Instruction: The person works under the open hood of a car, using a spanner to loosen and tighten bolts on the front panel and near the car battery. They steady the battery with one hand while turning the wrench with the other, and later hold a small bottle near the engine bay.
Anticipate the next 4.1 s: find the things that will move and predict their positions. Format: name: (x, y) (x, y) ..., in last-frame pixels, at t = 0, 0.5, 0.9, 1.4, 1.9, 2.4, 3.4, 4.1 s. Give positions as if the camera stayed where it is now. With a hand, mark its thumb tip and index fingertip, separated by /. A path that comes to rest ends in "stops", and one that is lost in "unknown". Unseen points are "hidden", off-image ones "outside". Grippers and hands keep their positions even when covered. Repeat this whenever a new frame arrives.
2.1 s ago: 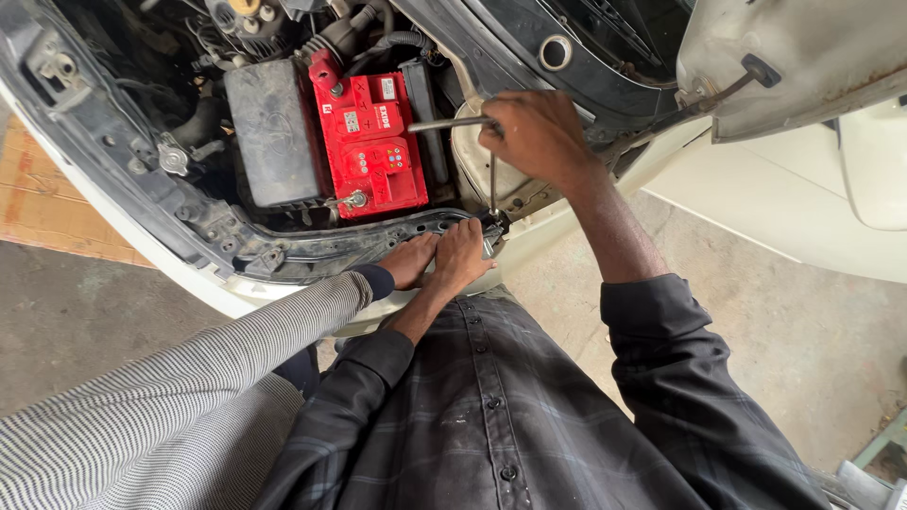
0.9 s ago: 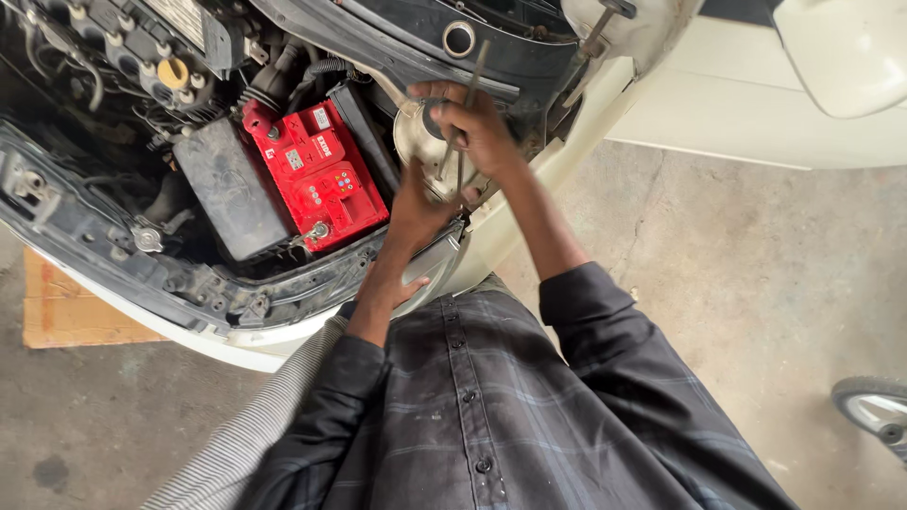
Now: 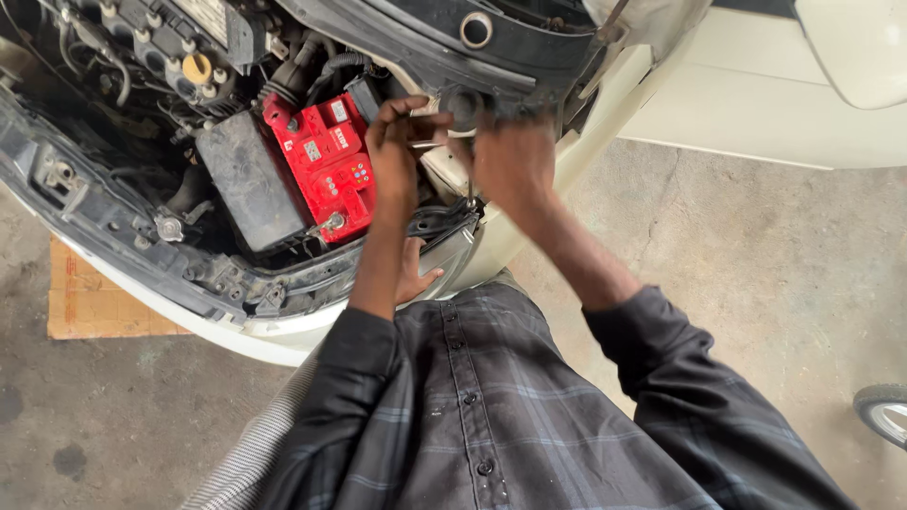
metal T-handle socket wrench: (456, 146) (466, 150) (459, 173) (464, 163) (460, 131) (476, 188) (451, 151) (457, 157)
left hand: (402, 117)/(424, 99) (439, 90)/(461, 85) (470, 99)/(478, 109) (483, 107)/(488, 79) (468, 114)/(486, 134) (508, 168)/(509, 175) (481, 236)/(444, 217) (463, 135)/(433, 124)
right hand: (444, 137)/(486, 115) (462, 157)/(456, 168) (455, 153)/(451, 168) (451, 122)/(447, 121) (448, 128)/(473, 112) (473, 183)/(507, 166) (423, 158)/(445, 130) (441, 154)/(447, 130)

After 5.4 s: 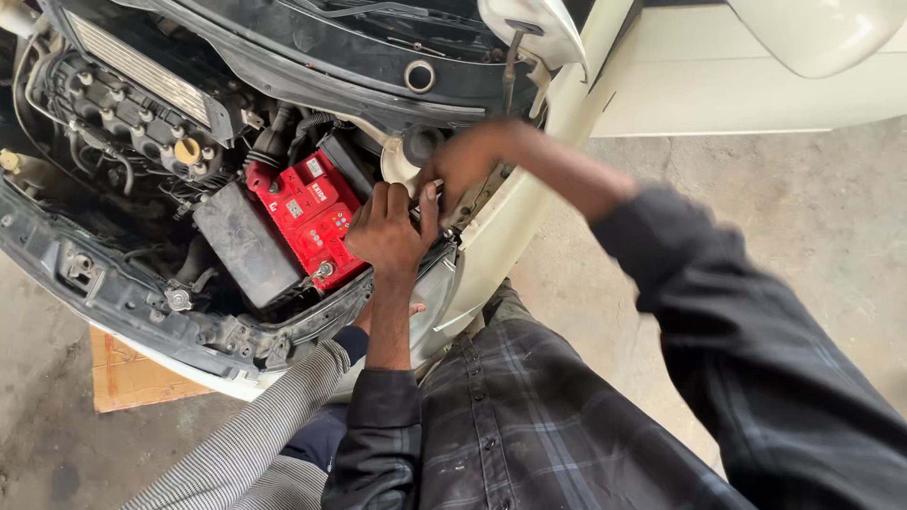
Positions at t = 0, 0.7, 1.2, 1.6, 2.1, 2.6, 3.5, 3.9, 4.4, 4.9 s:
metal T-handle socket wrench: (429, 195) (421, 203) (426, 201) (424, 199) (405, 185) (360, 213) (390, 196) (377, 179) (386, 179) (392, 184)
left hand: (430, 182)/(405, 206) (421, 149)/(407, 187) (418, 153)/(408, 171) (416, 152)/(410, 160) (428, 216)/(415, 212) (324, 200)/(335, 190) (401, 194)/(395, 193) (416, 182)/(414, 179) (427, 188)/(424, 192) (444, 216)/(436, 225)
right hand: (450, 220)/(428, 206) (446, 215)/(434, 211) (431, 211)/(435, 209) (422, 209)/(412, 202) (405, 200)/(414, 194) (346, 226)/(343, 210) (494, 298)/(497, 264) (493, 288)/(497, 254) (491, 291)/(497, 260) (509, 307)/(516, 277)

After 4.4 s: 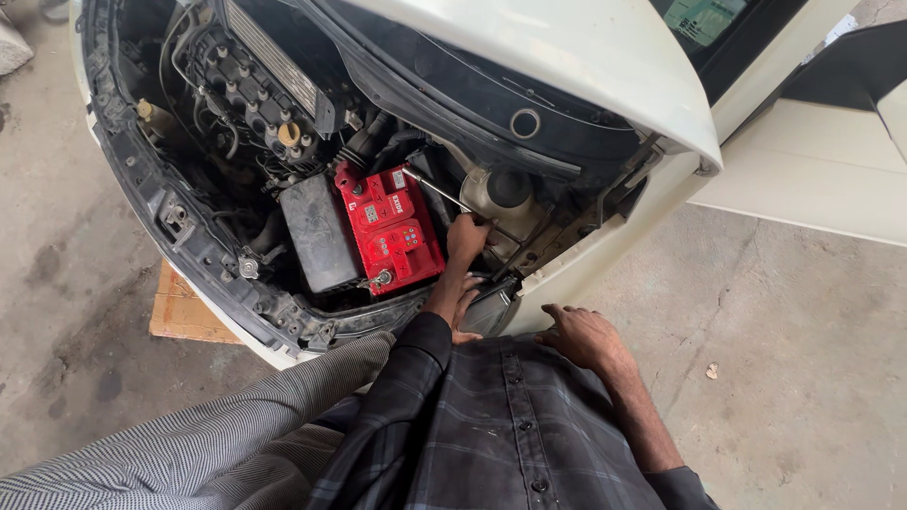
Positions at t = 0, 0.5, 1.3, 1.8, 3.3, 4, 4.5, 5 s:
left hand: (497, 218)/(492, 220) (507, 251)/(497, 256) (520, 323)/(490, 270) (423, 303)/(384, 275) (503, 266)/(484, 263) (342, 261)/(358, 259) (374, 208)/(349, 223) (374, 206)/(337, 224)
right hand: (536, 340)/(549, 309) (550, 361)/(564, 331) (583, 427)/(599, 398) (618, 451)/(634, 434) (547, 246)/(560, 263) (540, 254)/(549, 268) (542, 266)/(550, 277) (549, 273)/(552, 278)

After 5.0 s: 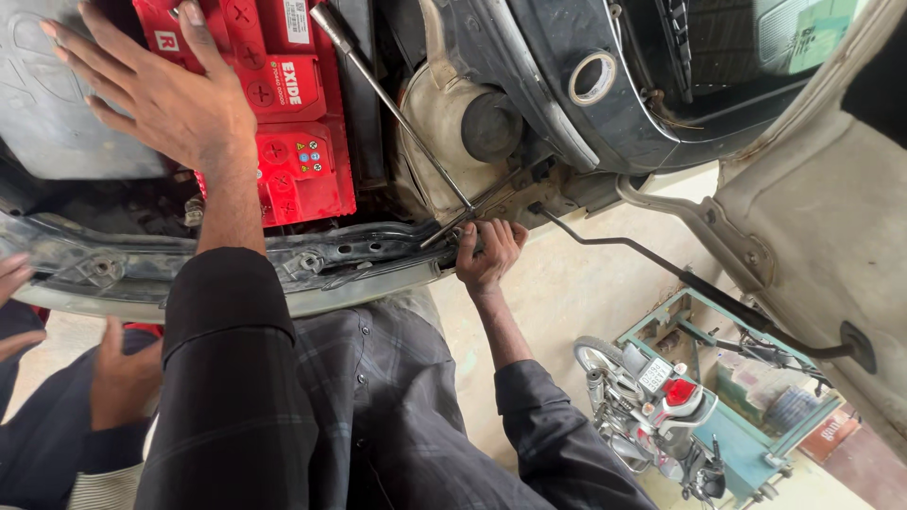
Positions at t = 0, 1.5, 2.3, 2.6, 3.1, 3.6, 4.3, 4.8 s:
handful of small metal bolts: hidden (692, 60) hidden hidden hidden (405, 359) (318, 344) (288, 390)
left hand: (189, 9)/(76, 10) (195, 17)/(81, 25) (201, 30)/(89, 29) (200, 29)/(91, 30) (199, 39)/(89, 32) (31, 202)/outside (318, 310)/(332, 332) (300, 327)/(315, 340)
right hand: (471, 225)/(470, 229) (712, 59)/(708, 34) outside outside outside (408, 367)/(413, 355) (375, 432)/(363, 411) (300, 445)/(277, 425)

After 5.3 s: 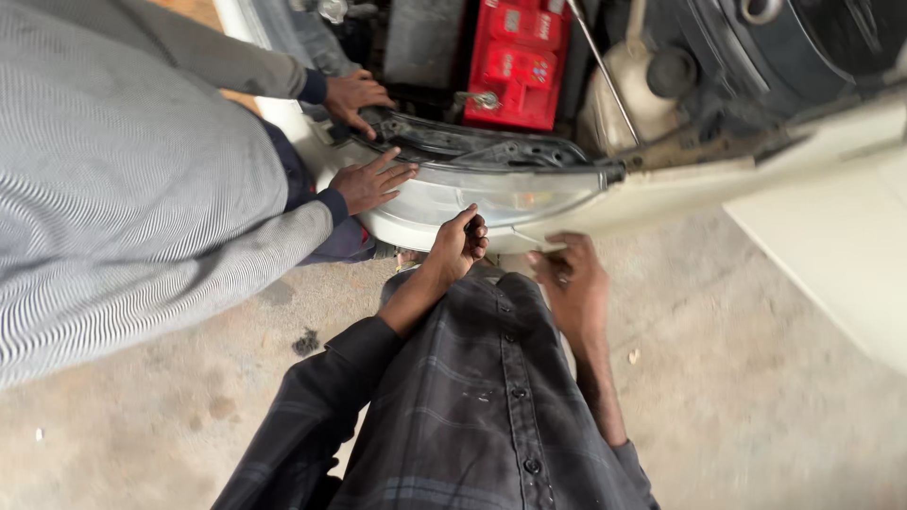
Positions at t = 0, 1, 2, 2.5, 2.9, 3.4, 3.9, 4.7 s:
handful of small metal bolts: (472, 235) (361, 238) hidden hidden hidden hidden hidden hidden
left hand: (472, 205)/(474, 224) (346, 216)/(359, 227) (372, 132)/(347, 151) (265, 154)/(250, 184) (239, 92)/(231, 123) (238, 64)/(225, 84) (312, 46)/(294, 72) (324, 84)/(335, 88)
right hand: (534, 258)/(549, 243) (522, 210)/(522, 200) (375, 126)/(377, 124) (360, 111)/(362, 113) (378, 121)/(378, 128) (389, 132)/(395, 152) (389, 131)/(397, 155) (378, 125)/(391, 147)

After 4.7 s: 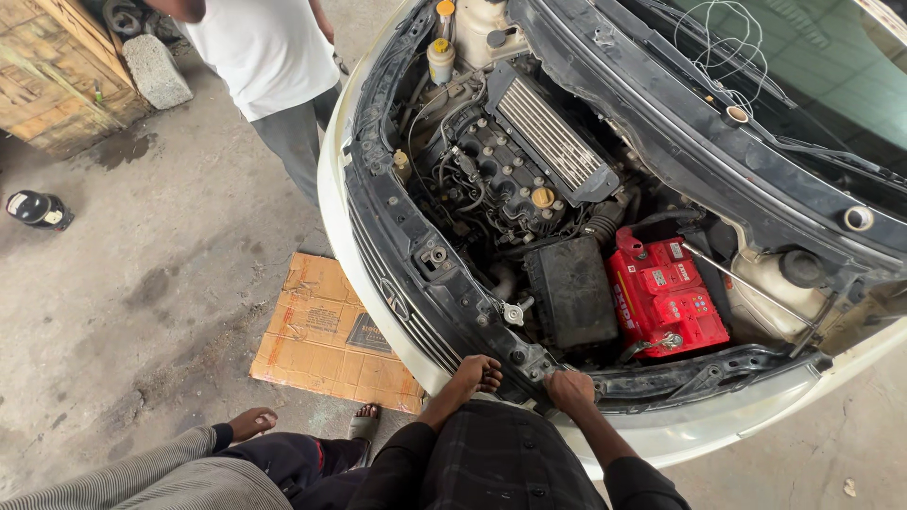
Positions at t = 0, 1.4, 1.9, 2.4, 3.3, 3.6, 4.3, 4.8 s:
handful of small metal bolts: hidden hidden hidden (491, 377) (511, 373) (516, 375) hidden hidden
left hand: (494, 361)/(502, 361) (515, 364)/(521, 371) (510, 358)/(520, 375) (505, 357)/(513, 373) (516, 356)/(535, 360) (522, 361)/(536, 364) (520, 366)/(533, 370) (517, 366)/(531, 370)
right hand: (541, 374)/(556, 387) (539, 370)/(553, 383) (540, 377)/(547, 383) (534, 375)/(545, 387) (506, 377)/(517, 372) (511, 380)/(519, 375) (599, 381)/(598, 377) (593, 378)/(592, 380)

